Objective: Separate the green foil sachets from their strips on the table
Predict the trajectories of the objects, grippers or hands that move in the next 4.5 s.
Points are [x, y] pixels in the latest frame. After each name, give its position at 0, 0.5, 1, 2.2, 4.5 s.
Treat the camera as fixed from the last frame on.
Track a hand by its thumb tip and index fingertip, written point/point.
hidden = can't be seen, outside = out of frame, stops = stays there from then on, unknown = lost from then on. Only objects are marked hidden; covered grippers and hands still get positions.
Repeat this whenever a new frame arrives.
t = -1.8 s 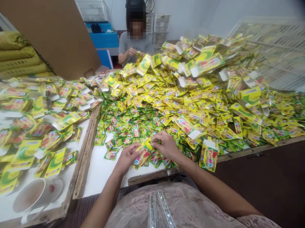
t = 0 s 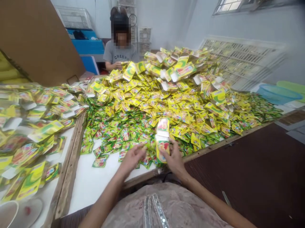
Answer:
yellow printed carton: [163, 148] [139, 158] [139, 157] [128, 161] hidden
yellow printed carton: [163, 125] [163, 125] [163, 125] [163, 125] [169, 146]
yellow foil sachet: hidden hidden [160, 148] [130, 148] hidden
left hand: [146, 149]/[145, 146] [142, 155]/[137, 150] [142, 158]/[141, 152] [128, 155]/[126, 151] [81, 122]/[75, 121]
right hand: [161, 149]/[165, 140] [165, 157]/[165, 149] [156, 149]/[155, 144] [139, 139]/[146, 141] [172, 154]/[175, 141]

